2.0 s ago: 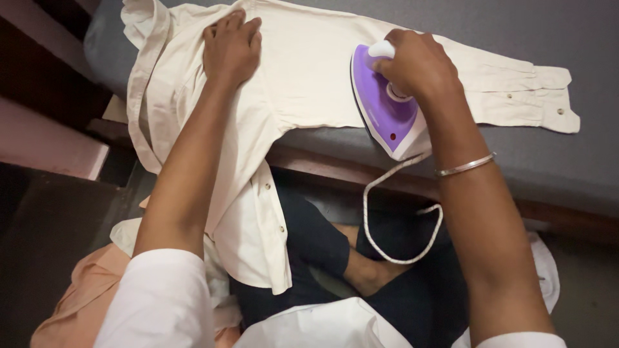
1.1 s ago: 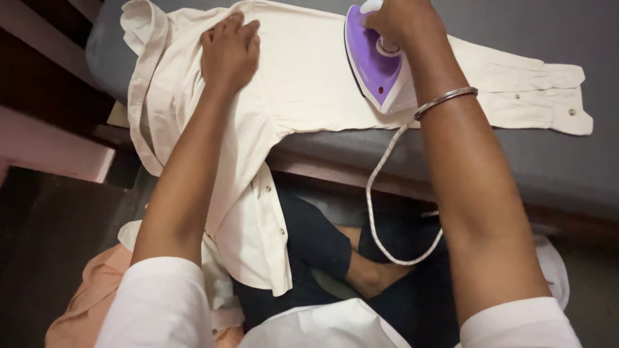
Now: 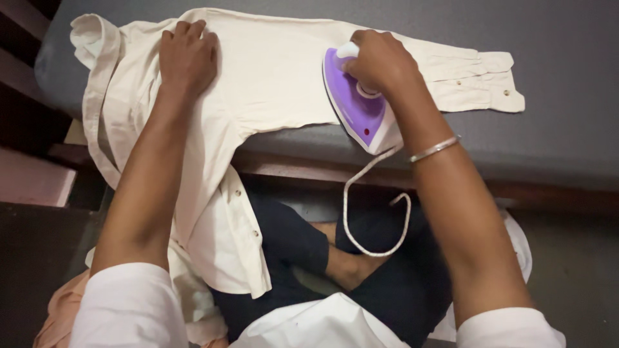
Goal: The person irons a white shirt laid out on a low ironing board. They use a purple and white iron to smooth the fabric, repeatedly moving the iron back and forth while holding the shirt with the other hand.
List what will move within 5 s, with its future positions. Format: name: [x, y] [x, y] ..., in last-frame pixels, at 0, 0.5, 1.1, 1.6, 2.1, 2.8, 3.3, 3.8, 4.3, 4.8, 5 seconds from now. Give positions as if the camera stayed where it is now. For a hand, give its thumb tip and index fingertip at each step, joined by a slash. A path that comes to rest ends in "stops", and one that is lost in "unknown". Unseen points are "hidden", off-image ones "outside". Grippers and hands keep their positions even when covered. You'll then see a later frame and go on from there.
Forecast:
purple and white iron: [363, 99] [344, 61] [348, 67] [368, 103] [364, 82] [360, 62] [371, 96] [376, 101] [368, 69] [371, 72] [377, 82]
left hand: [211, 44]/[209, 40] [274, 113]/[249, 55] [274, 116]/[250, 53] [275, 117]/[250, 56] [276, 119]/[250, 55] [275, 118]/[249, 54] [276, 120]/[251, 58] [277, 121]/[251, 58] [276, 124]/[249, 60] [277, 92]/[251, 59] [265, 55]/[245, 44]
right hand: [344, 67]/[355, 43] [328, 27]/[338, 4] [329, 35]/[340, 13] [349, 72]/[363, 43] [344, 50]/[358, 25] [345, 36]/[350, 26] [351, 64]/[367, 35] [357, 69]/[370, 42] [352, 38]/[365, 14] [355, 41]/[371, 15] [360, 50]/[376, 24]

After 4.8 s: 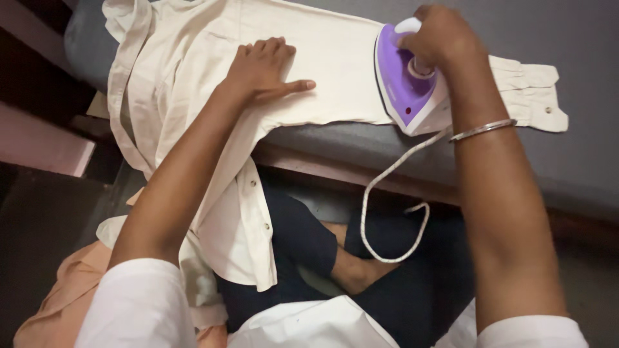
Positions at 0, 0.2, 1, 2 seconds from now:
purple and white iron: [411, 78] [415, 89] [422, 92] [370, 89]
left hand: [312, 86]/[288, 48] [304, 46]/[284, 32] [301, 42]/[278, 14] [345, 16]/[333, 29]
right hand: [401, 44]/[421, 19] [404, 54]/[425, 29] [413, 57]/[435, 36] [393, 26]/[396, 33]

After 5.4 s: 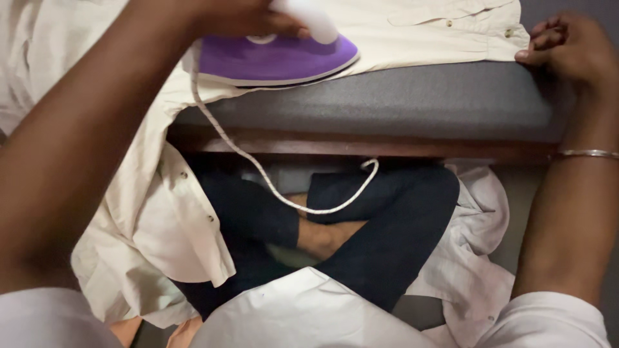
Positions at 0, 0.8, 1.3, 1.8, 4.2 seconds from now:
purple and white iron: hidden [383, 42] [301, 41] [258, 51] hidden
right hand: [524, 60]/[540, 42] [487, 14]/outside [484, 14]/outside [479, 15]/outside [501, 12]/outside

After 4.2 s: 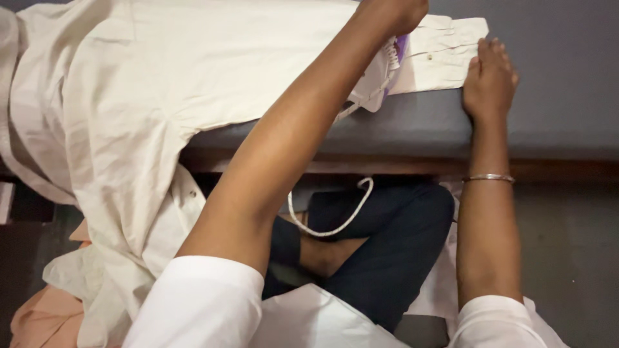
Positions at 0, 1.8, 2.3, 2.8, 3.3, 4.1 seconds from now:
purple and white iron: hidden hidden [403, 64] [391, 81] [391, 71] [387, 65]
right hand: [476, 59]/[483, 42] [478, 57]/[486, 37] [474, 60]/[480, 41] [471, 59]/[475, 42] [479, 52]/[487, 46] [377, 28]/[383, 28]

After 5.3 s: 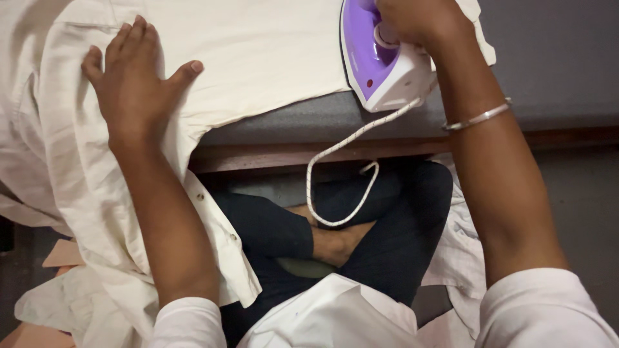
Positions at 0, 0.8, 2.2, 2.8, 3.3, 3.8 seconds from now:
purple and white iron: [385, 53] [371, 41] [361, 45] [362, 69] [354, 65] [347, 61]
left hand: [199, 68]/[147, 28] [200, 72]/[150, 34] [197, 74]/[149, 39] [226, 36]/outside [222, 42]/[194, 14] [219, 40]/[192, 24]
right hand: [386, 35]/[381, 20] [374, 17]/[368, 4] [354, 11]/[362, 5] [349, 27]/[370, 21] unknown

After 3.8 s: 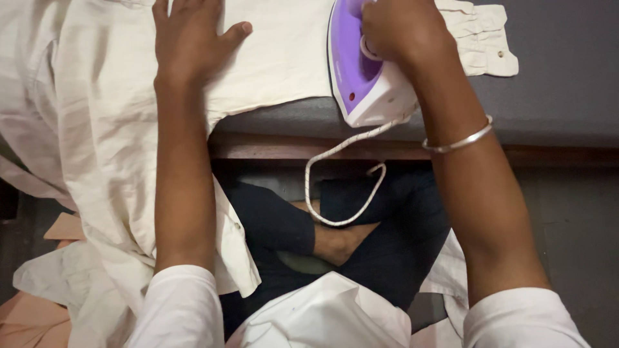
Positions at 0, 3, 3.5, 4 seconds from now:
purple and white iron: [368, 63] [346, 63] [344, 58] [336, 36]
right hand: [364, 13]/[371, 12] [341, 9]/[355, 18] [333, 9]/[348, 6] outside

